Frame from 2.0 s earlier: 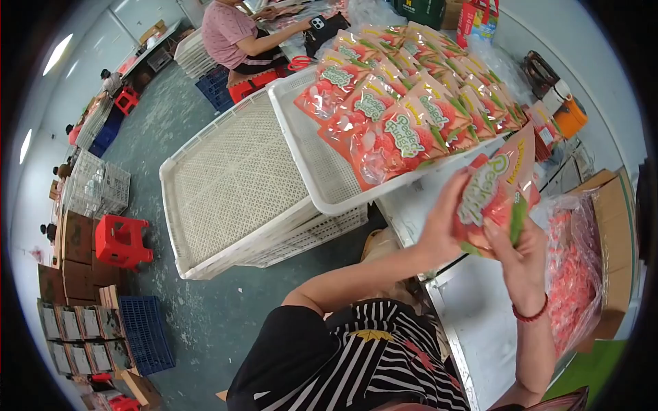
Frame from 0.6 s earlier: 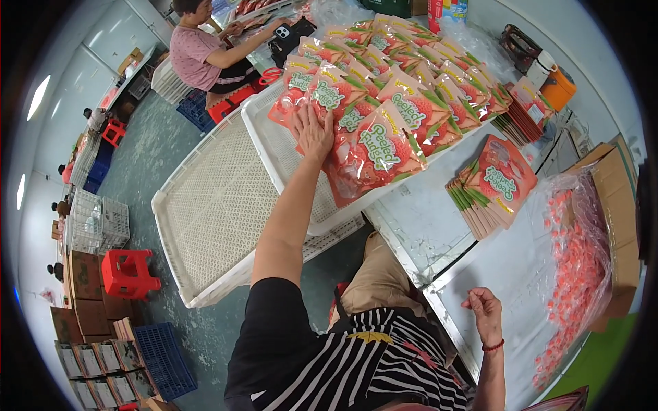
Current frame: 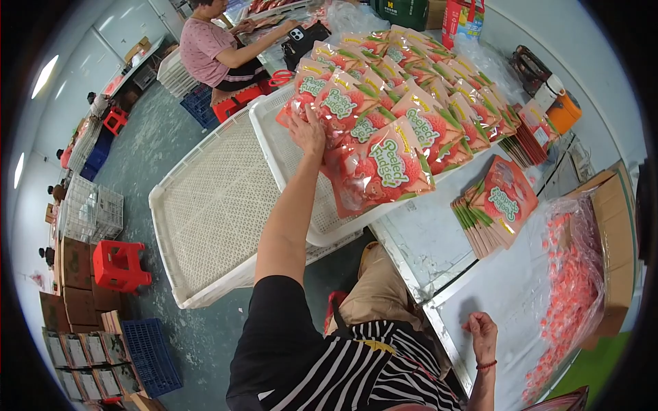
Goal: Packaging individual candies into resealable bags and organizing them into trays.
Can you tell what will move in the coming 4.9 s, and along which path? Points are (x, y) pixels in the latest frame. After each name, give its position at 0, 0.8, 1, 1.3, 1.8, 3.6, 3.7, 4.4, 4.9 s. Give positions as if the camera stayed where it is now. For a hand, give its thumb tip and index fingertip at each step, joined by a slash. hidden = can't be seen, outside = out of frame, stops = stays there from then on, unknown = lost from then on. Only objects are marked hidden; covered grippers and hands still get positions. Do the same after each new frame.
pink Peeled Fudge pouch: (334, 105) (337, 118) stops
pink Peeled Fudge pouch: (507, 198) (507, 198) (507, 198) (499, 193) (505, 202) (502, 283) (506, 291) (501, 314) (494, 312)
left hand: (319, 116)/(305, 104) (396, 109)/(390, 93) (489, 225)/(504, 216) (476, 216)/(491, 205) (485, 222)/(492, 216) (494, 325)/(512, 316) (493, 333)/(512, 327) (482, 348)/(524, 330) (475, 351)/(516, 325)
right hand: (472, 317)/(468, 318) (473, 319)/(467, 319) (473, 316)/(466, 316) (468, 319)/(463, 316) (465, 321)/(461, 318) (505, 314)/(501, 303) (511, 320)/(510, 308) (486, 329)/(493, 308) (494, 324)/(490, 305)

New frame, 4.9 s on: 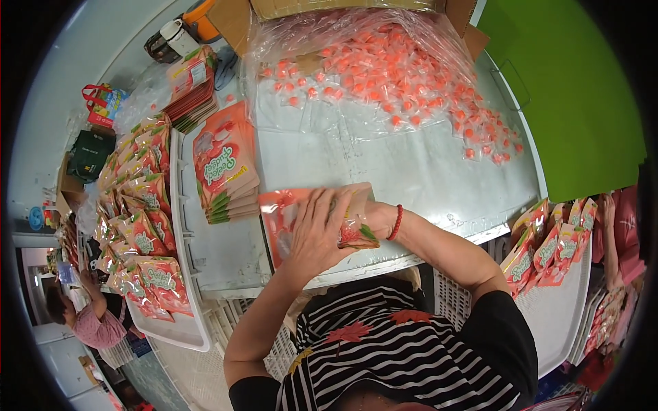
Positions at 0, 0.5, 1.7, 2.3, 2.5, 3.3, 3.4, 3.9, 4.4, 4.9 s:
pink Peeled Fudge pouch: (315, 221) (319, 225) (291, 220) (246, 244) (238, 241) (236, 255) (238, 251) (238, 250) (240, 251) (231, 256)
handful of wrapped pink candies: hidden hidden hidden hidden hidden hidden hidden hidden (321, 189) (317, 212)
left hand: (363, 249)/(348, 193) (357, 267)/(339, 184) (326, 232)/(291, 185) (264, 252)/(217, 223) (264, 255)/(216, 225) (262, 260)/(211, 236) (262, 258)/(211, 234) (266, 259)/(212, 235) (267, 260)/(214, 233) (255, 259)/(197, 238)
right hand: (337, 218)/(316, 213) (344, 253)/(329, 244) (329, 188)/(322, 184) (348, 150)/(353, 121) (371, 157)/(377, 120) (377, 170)/(378, 150) (365, 176)/(369, 150) (338, 174)/(336, 138) (318, 200)/(310, 179) (400, 163)/(394, 149)

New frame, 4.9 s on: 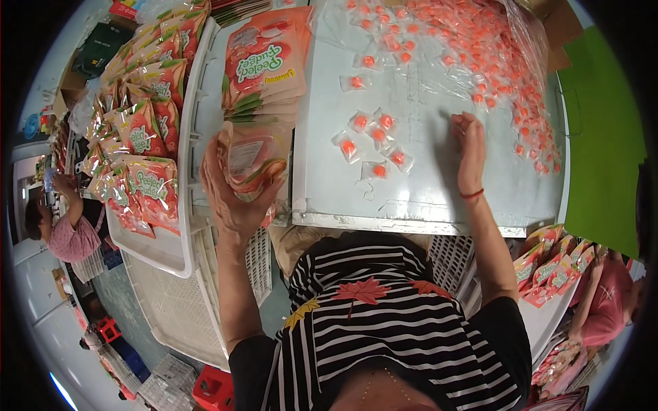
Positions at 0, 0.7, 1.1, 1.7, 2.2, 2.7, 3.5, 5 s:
pink Peeled Fudge pouch: (253, 167) (254, 159) (250, 158) (254, 156) (257, 154) (251, 156) hidden (283, 109)
handful of wrapped pink candies: hidden hidden hidden hidden hidden (386, 23) (394, 55) (341, 68)
right hand: (465, 129)/(460, 113) (343, 173)/(339, 141) (409, 51)/(406, 37) (394, 25)/(372, 29) (342, 77)/(329, 68) (370, 20)/(381, 7) (454, 40)/(437, 35) (340, 27)/(331, 32)

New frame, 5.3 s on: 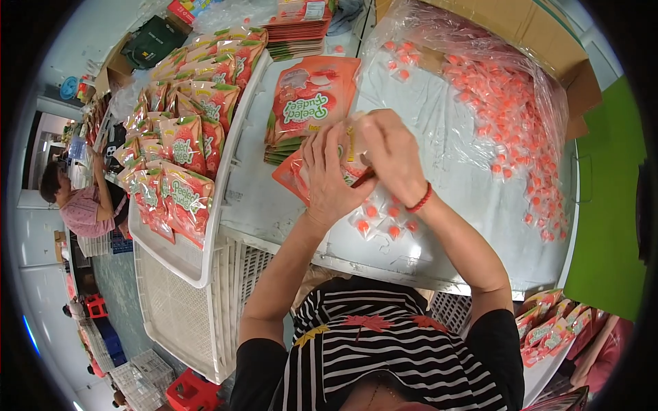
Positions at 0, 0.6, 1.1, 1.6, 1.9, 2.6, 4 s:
pink Peeled Fudge pouch: (323, 164) (310, 147) (308, 177) (339, 170) (339, 166) (343, 168) (287, 181)
handful of wrapped pink candies: (382, 216) (382, 216) (384, 188) (433, 124) (398, 140) (379, 160) hidden
left hand: (373, 173)/(336, 125) (338, 171)/(275, 128) (332, 198)/(269, 156) (373, 188)/(332, 142) (376, 185)/(333, 138) (379, 187)/(333, 137) (311, 198)/(251, 162)
right hand: (364, 117)/(365, 123) (384, 182)/(391, 144) (383, 203)/(386, 188) (443, 106)/(424, 108) (422, 110)/(409, 93) (411, 121)/(378, 103) (350, 180)/(353, 155)

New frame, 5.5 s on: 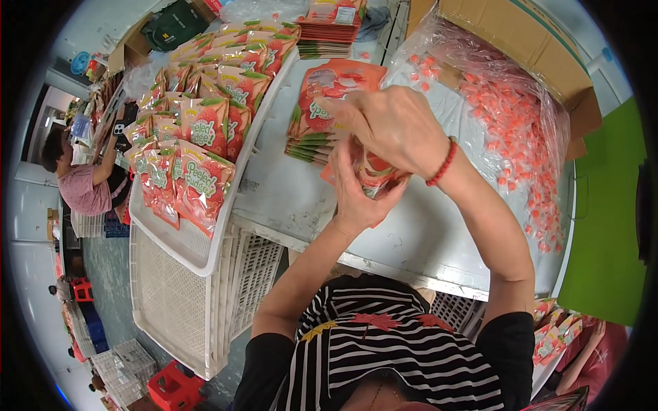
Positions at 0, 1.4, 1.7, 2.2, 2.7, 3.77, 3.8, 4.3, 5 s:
pink Peeled Fudge pouch: (370, 167) (369, 207) (368, 205) (370, 216) (369, 220) (366, 219) (365, 217) (337, 227) (318, 224)
left hand: (399, 183)/(349, 135) (353, 176)/(360, 171) (344, 172)/(353, 167) (355, 177)/(363, 168) (362, 189)/(368, 178) (356, 188)/(361, 183) (355, 187)/(359, 182) (335, 190)/(340, 187) (304, 187)/(305, 193)
right hand: (340, 121)/(344, 111) (403, 231)/(409, 198) (409, 200)/(423, 181) (406, 210)/(413, 191) (394, 223)/(398, 197) (393, 204)/(405, 197) (390, 204)/(403, 198) (370, 213)/(385, 206) (369, 217)/(380, 209)

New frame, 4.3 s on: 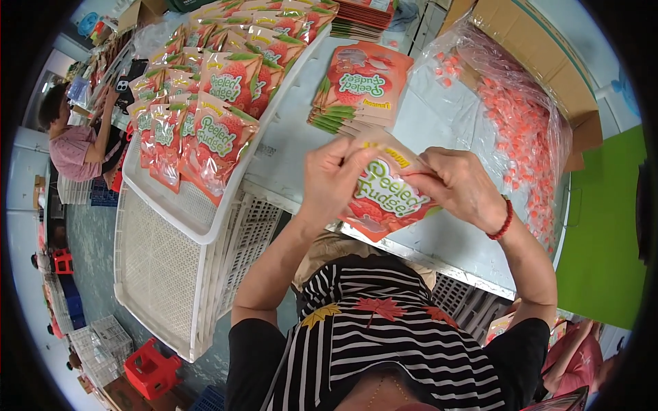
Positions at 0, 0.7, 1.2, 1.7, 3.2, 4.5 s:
pink Peeled Fudge pouch: (382, 188) (358, 186) (291, 124) (114, 160) (133, 146) (133, 146)
pink Peeled Fudge pouch: (367, 79) (367, 79) (367, 79) (367, 79) (357, 77) (417, 132)
left hand: (375, 155)/(378, 153) (345, 147)/(343, 155) (285, 156)/(242, 120) (160, 160)/(130, 158) (350, 116)/(357, 100) (437, 181)/(424, 175)
right hand: (410, 180)/(422, 176) (407, 185)/(417, 179) (344, 128)/(336, 113) (227, 192)/(217, 174) (398, 221)/(396, 213) (446, 182)/(448, 168)

